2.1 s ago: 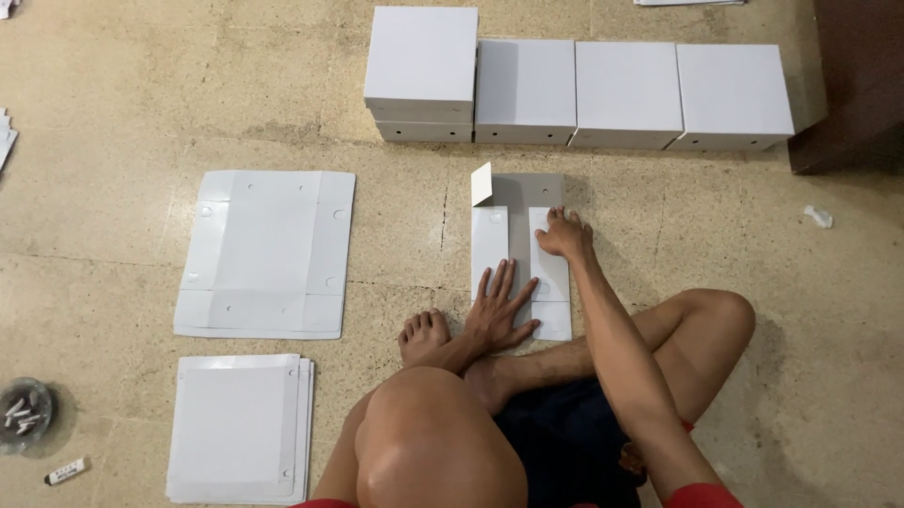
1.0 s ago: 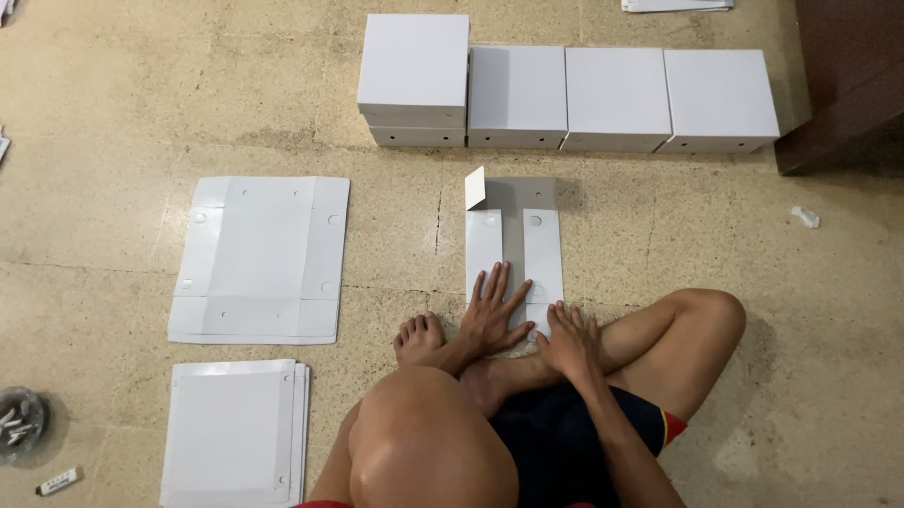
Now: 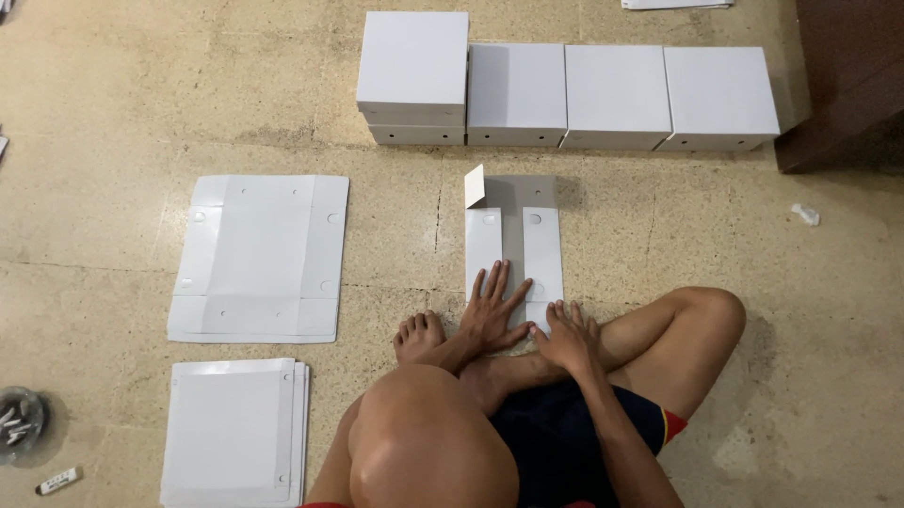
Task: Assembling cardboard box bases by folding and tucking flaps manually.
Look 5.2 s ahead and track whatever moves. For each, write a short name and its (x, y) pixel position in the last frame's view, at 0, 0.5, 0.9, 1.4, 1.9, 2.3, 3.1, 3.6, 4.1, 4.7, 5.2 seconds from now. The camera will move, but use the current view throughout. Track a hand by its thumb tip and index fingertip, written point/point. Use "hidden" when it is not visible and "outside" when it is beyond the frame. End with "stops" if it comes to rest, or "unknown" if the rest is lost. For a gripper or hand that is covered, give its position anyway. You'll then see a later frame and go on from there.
left hand: (534, 324)/(532, 279) (533, 324)/(532, 279) (536, 323)/(533, 279) (534, 322)/(532, 278) (534, 323)/(532, 278) (534, 322)/(531, 278) (535, 324)/(533, 278) (532, 326)/(532, 280) (536, 324)/(531, 279) (517, 299)/(511, 275) (500, 229)/(471, 189)
right hand: (534, 324)/(550, 306) (531, 311)/(549, 294) (529, 289)/(548, 272) (529, 252)/(545, 236) (530, 239)/(544, 219) (527, 273)/(542, 254) (529, 340)/(547, 324) (530, 315)/(546, 300) (528, 272)/(544, 258) (524, 249)/(544, 230) (523, 216)/(555, 181)

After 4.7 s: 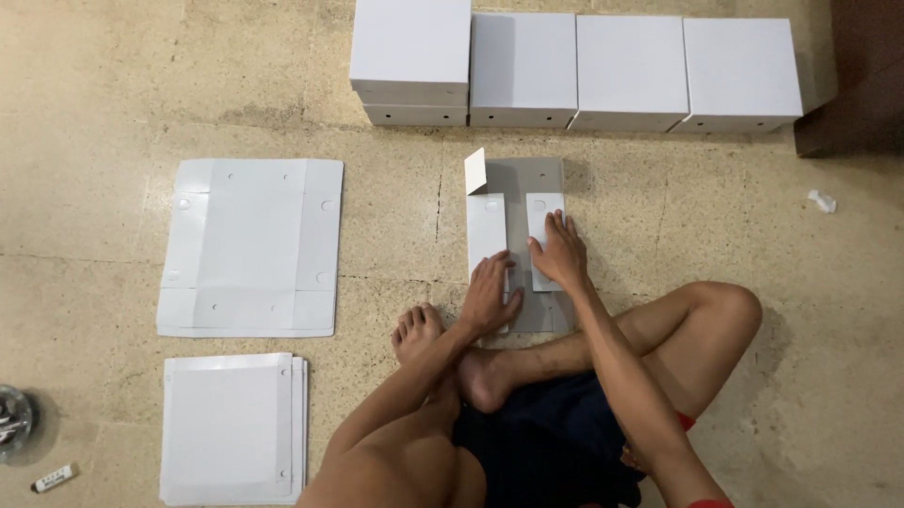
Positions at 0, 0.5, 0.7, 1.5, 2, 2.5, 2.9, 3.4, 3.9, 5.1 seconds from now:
white cardboard box base with grey interior: (517, 244) (521, 247) (520, 246) (525, 247) (525, 256) (520, 256) (519, 252) (516, 262) stops
left hand: (522, 291)/(515, 266) (504, 217)/(473, 174) (482, 213)/(473, 175) (466, 172)/(487, 159) (478, 210)/(466, 182) (474, 211)/(474, 169) (470, 206)/(470, 165) (470, 217)/(465, 194) (467, 223)/(456, 192) (577, 214)/(563, 211)
right hand: (529, 239)/(550, 218) (528, 203)/(563, 165) (548, 206)/(558, 175) (576, 189)/(581, 181) (560, 182)/(570, 167) (572, 207)/(567, 173) (568, 209)/(570, 175) (567, 216)/(571, 209) (570, 227)/(575, 199) (567, 230)/(567, 212)

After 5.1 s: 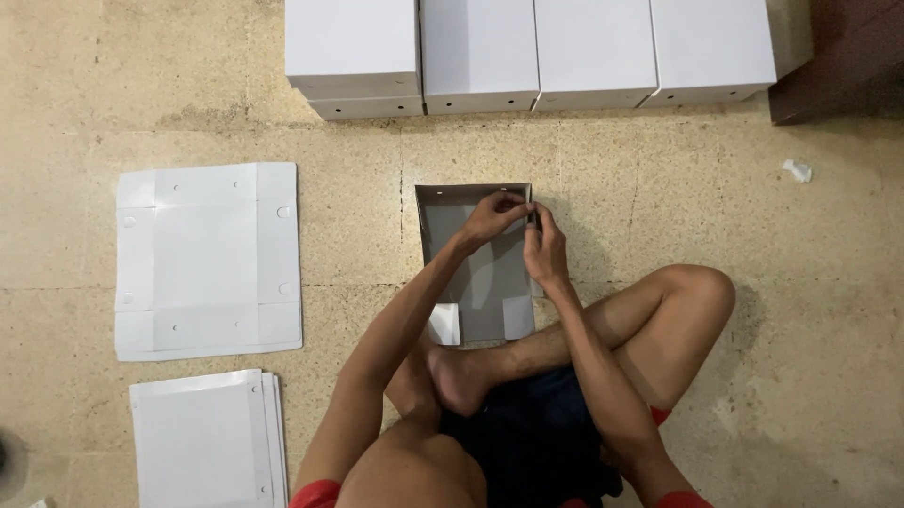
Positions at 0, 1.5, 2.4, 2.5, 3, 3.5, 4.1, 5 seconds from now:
white cardboard box base with grey interior: (479, 262) (478, 257) (468, 247) (467, 254) (489, 263) (495, 230) (478, 238) (474, 240)
left hand: (541, 204)/(529, 199) (530, 212)/(529, 190) (544, 286)/(547, 273) (539, 295)/(534, 292) (541, 316)/(540, 316) (486, 301)/(494, 300) (435, 299)/(425, 294) (423, 297)/(416, 302)
right hand: (531, 222)/(531, 201) (532, 198)/(524, 215) (554, 256)/(555, 256) (555, 267)/(553, 274) (581, 257)/(605, 230) (580, 240)/(587, 223) (540, 285)/(545, 290) (537, 285)/(545, 297)

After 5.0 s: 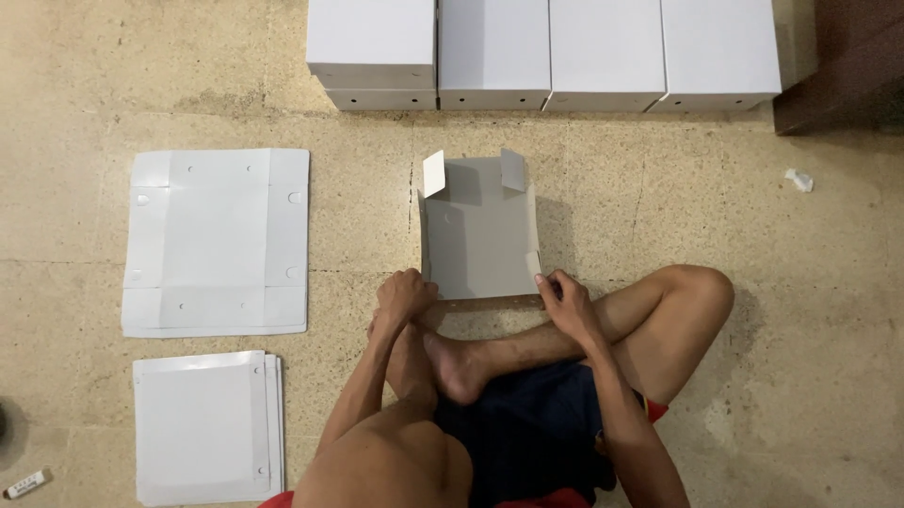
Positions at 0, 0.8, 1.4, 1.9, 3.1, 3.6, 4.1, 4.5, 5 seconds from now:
left hand: (426, 288)/(418, 294) (508, 282)/(499, 270) (534, 295)/(534, 279) (529, 290)/(531, 281) (524, 295)/(531, 277) (431, 260)/(401, 222) (417, 290)/(416, 300) (423, 291)/(416, 302) (431, 173)/(425, 179)
right hand: (539, 280)/(546, 293) (541, 267)/(541, 274) (546, 259)/(540, 268) (550, 271)/(550, 291) (530, 268)/(534, 297) (522, 275)/(534, 296) (524, 289)/(544, 297) (528, 284)/(547, 293) (511, 205)/(523, 192)

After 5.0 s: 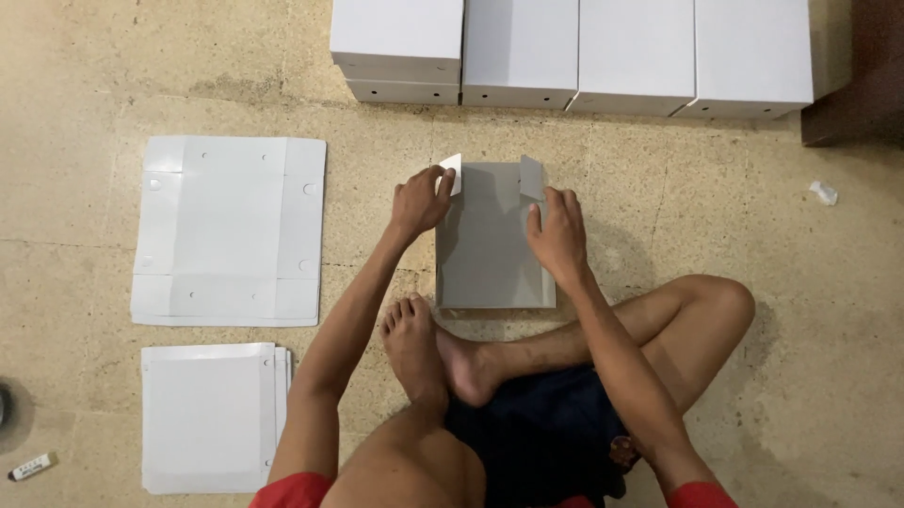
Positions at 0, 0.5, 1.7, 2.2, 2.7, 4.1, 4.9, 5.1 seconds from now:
white cardboard box base with grey interior: (493, 240) (494, 238) (494, 265) (496, 244) stops
left hand: (453, 169)/(445, 176) (470, 169)/(456, 173) (439, 234)/(433, 196) (447, 213)/(446, 179) (446, 219)/(443, 176) (436, 208)/(438, 215) (443, 215)/(447, 181) (445, 217)/(436, 195)
right hand: (535, 206)/(546, 193) (505, 178)/(521, 182) (546, 232)/(554, 194) (549, 213)/(547, 185) (548, 214)/(548, 178) (551, 207)/(558, 197) (551, 218)/(554, 179) (551, 213)/(558, 190)

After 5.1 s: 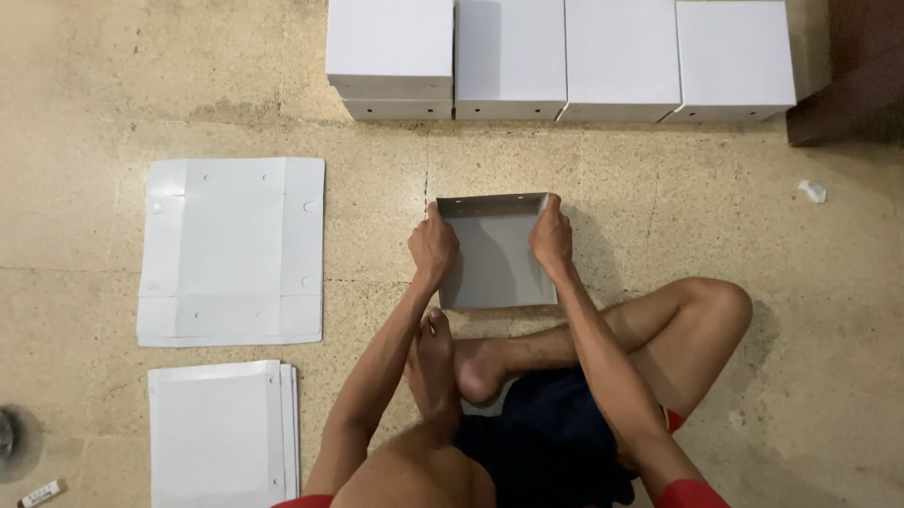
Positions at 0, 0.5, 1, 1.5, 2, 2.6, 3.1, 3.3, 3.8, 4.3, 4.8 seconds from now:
left hand: (440, 229)/(430, 208) (440, 230)/(433, 214) (443, 237)/(427, 206) (444, 243)/(430, 194) (444, 244)/(428, 207) (543, 212)/(537, 213) (554, 214)/(537, 213) (552, 213)/(538, 212) (544, 220)/(542, 212) stops
right hand: (543, 221)/(548, 199) (541, 229)/(548, 207) (543, 226)/(548, 206) (543, 230)/(551, 200) (544, 227)/(549, 207) (541, 232)/(542, 215) (543, 234)/(542, 220) (545, 231)/(541, 219) (555, 219)/(546, 225) stops

